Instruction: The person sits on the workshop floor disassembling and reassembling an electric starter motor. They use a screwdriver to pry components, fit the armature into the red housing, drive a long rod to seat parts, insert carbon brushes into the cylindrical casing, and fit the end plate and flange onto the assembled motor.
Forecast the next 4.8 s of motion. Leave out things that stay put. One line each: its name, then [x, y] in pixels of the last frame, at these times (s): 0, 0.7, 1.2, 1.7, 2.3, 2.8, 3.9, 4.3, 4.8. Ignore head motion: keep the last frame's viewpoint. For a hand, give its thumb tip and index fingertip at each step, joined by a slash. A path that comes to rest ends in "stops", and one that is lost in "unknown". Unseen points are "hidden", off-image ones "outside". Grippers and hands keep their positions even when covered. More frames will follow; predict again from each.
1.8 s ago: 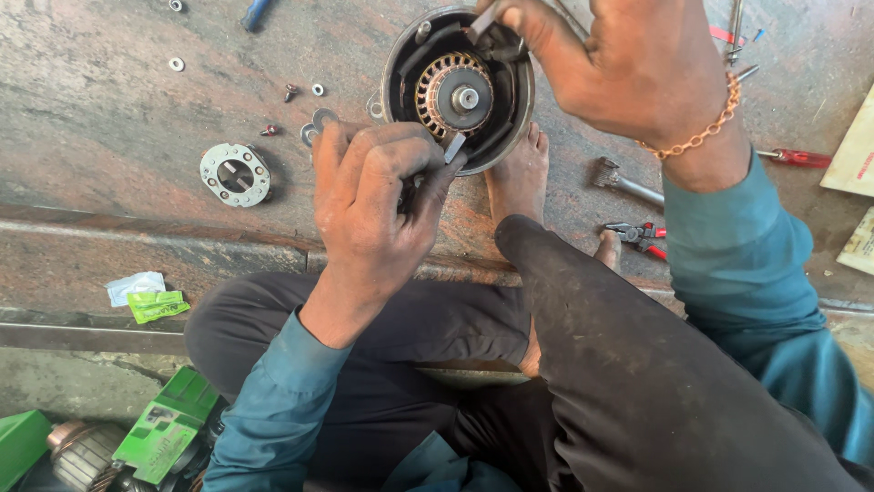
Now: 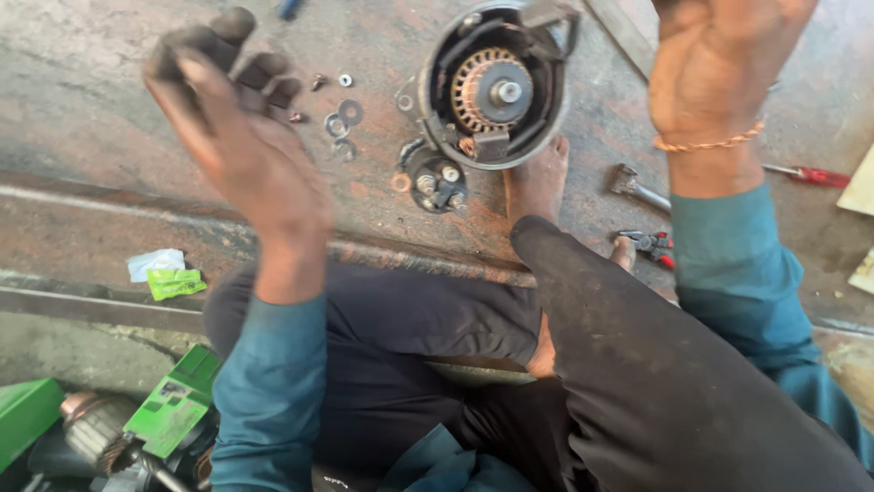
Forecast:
round metal brush holder plate: hidden [270, 161] [311, 157] [469, 203] [509, 212] [513, 223] [511, 82] [511, 122] [527, 106]
left hand: [195, 63]/[208, 42] [256, 158]/[249, 122] [276, 186]/[287, 132] [417, 256]/[416, 164] [490, 256]/[485, 179] [500, 263]/[487, 196] [475, 106]/[430, 54] [491, 157]/[436, 91] [494, 169]/[441, 107]

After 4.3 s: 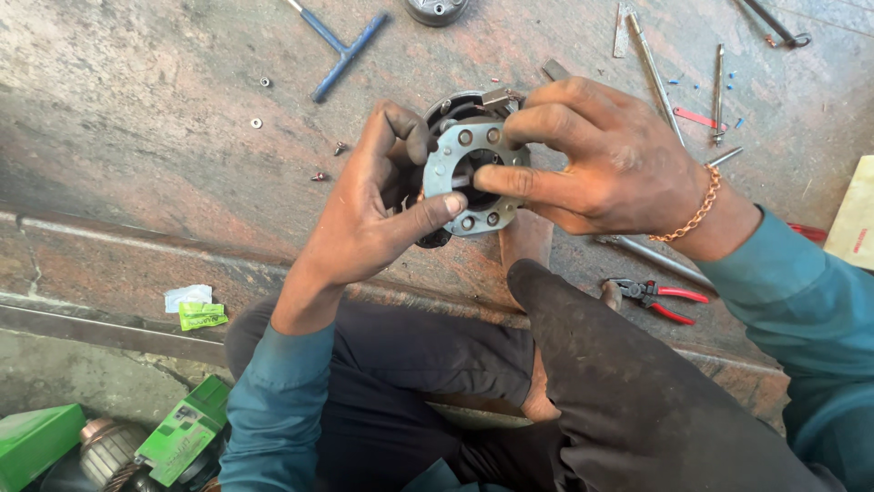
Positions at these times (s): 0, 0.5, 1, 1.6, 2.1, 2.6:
round metal brush holder plate: [477, 178] [486, 165] [502, 181] [478, 244] [491, 179] [477, 126]
left hand: [460, 203]/[419, 156] [462, 212]/[422, 166] [454, 231]/[427, 168] [468, 251]/[425, 175] [453, 205]/[409, 158] [434, 143]/[400, 107]
right hand: [516, 196]/[481, 181] [532, 162]/[492, 163] [528, 181]/[508, 170] [506, 252]/[492, 243] [518, 188]/[496, 187] [594, 128]/[594, 114]

